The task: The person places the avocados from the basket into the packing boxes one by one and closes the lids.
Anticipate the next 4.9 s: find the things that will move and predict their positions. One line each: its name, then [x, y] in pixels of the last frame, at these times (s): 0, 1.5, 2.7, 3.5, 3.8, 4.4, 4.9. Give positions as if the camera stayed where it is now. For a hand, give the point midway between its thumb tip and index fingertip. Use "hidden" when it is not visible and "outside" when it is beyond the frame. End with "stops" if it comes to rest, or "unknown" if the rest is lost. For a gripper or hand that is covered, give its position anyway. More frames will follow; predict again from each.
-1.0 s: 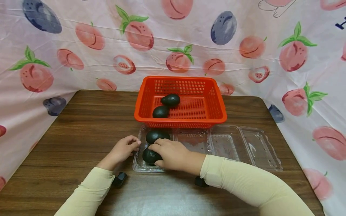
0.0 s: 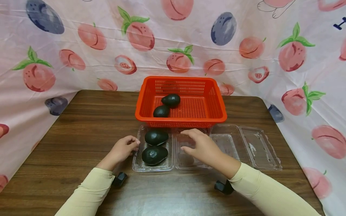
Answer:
left hand: [134, 143] [123, 145] [120, 147] stops
right hand: [175, 141] [192, 146] [190, 156] stops

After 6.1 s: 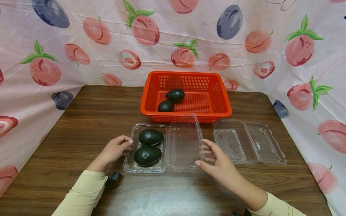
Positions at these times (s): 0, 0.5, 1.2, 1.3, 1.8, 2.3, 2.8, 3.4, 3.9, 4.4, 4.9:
dark green avocado: [148, 156] [149, 157] [151, 157] [151, 157] [154, 157] [158, 157] [163, 157] [167, 156] [173, 155] [177, 152] [180, 151]
clear plastic clamshell box: [158, 147] [158, 147] [158, 147] [159, 147] [159, 147] [160, 147] [162, 147] [164, 147] [168, 146] [170, 145] [173, 144]
left hand: [127, 142] [128, 144] [129, 146] [130, 146] [132, 148] [135, 150] [139, 153] [142, 153] [140, 148] [141, 147] [144, 150]
right hand: [192, 150] [186, 147] [180, 142] [179, 142] [176, 142] [172, 143] [172, 145] [174, 146] [178, 148] [180, 151] [183, 152]

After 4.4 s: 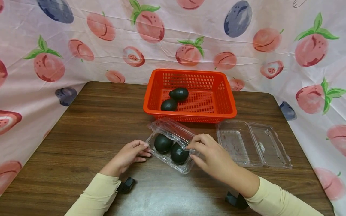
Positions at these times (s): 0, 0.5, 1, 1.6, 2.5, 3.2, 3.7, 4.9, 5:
dark green avocado: [180, 152] [183, 151] [185, 148] [187, 144] [188, 142] stops
clear plastic clamshell box: [172, 145] [176, 144] [178, 142] [179, 140] stops
left hand: [143, 146] [146, 149] [148, 149] stops
right hand: [182, 152] [186, 153] [188, 154] [189, 157] [192, 157] [192, 154] [195, 151] [197, 147] [197, 147]

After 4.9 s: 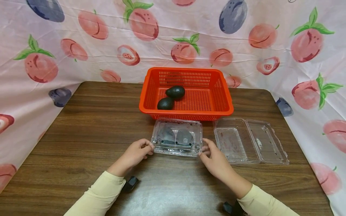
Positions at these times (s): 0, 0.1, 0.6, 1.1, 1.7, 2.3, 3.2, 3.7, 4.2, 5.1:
dark green avocado: [184, 139] [184, 139] [184, 139] [185, 139] [184, 138] [185, 137] [185, 136] [183, 137] [179, 136] [171, 135]
clear plastic clamshell box: [177, 137] [177, 137] [176, 137] [177, 137] [177, 137] [177, 137] [177, 136] [175, 137] [171, 136] [163, 135]
left hand: [148, 148] [148, 148] [148, 148] [148, 148] [148, 149] [149, 150] [149, 147] [148, 146] [144, 145] [135, 144]
right hand: [194, 145] [194, 145] [194, 144] [195, 145] [194, 145] [194, 145] [194, 143] [192, 144] [188, 143] [179, 142]

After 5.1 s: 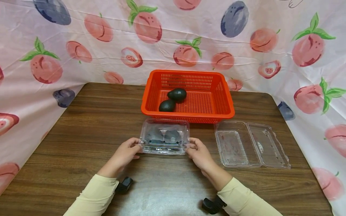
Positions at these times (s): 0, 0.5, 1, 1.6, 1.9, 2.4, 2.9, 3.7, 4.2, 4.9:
dark green avocado: [172, 137] [170, 136] [167, 136] [165, 135] stops
clear plastic clamshell box: [164, 136] [161, 135] [159, 135] [156, 135] stops
left hand: [136, 145] [133, 145] [131, 144] [129, 144] [128, 143] [127, 143] [125, 139] [130, 133] [154, 131] [195, 140]
right hand: [180, 144] [177, 143] [175, 143] [172, 143] [171, 143] [171, 142] [176, 140] [193, 137] [210, 134] [236, 129]

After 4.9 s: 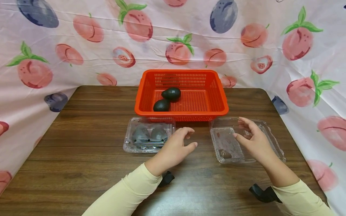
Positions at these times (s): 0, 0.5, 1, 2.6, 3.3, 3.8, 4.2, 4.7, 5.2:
clear plastic clamshell box: [245, 140] [245, 140] [245, 140] [246, 141] [242, 142] [239, 141] [236, 142] stops
left hand: [189, 138] [203, 149] [207, 153] [209, 152] [205, 152] [201, 152] [198, 153] [196, 153] [195, 152]
right hand: [230, 125] [243, 127] [257, 130] [265, 138] [261, 139] unknown

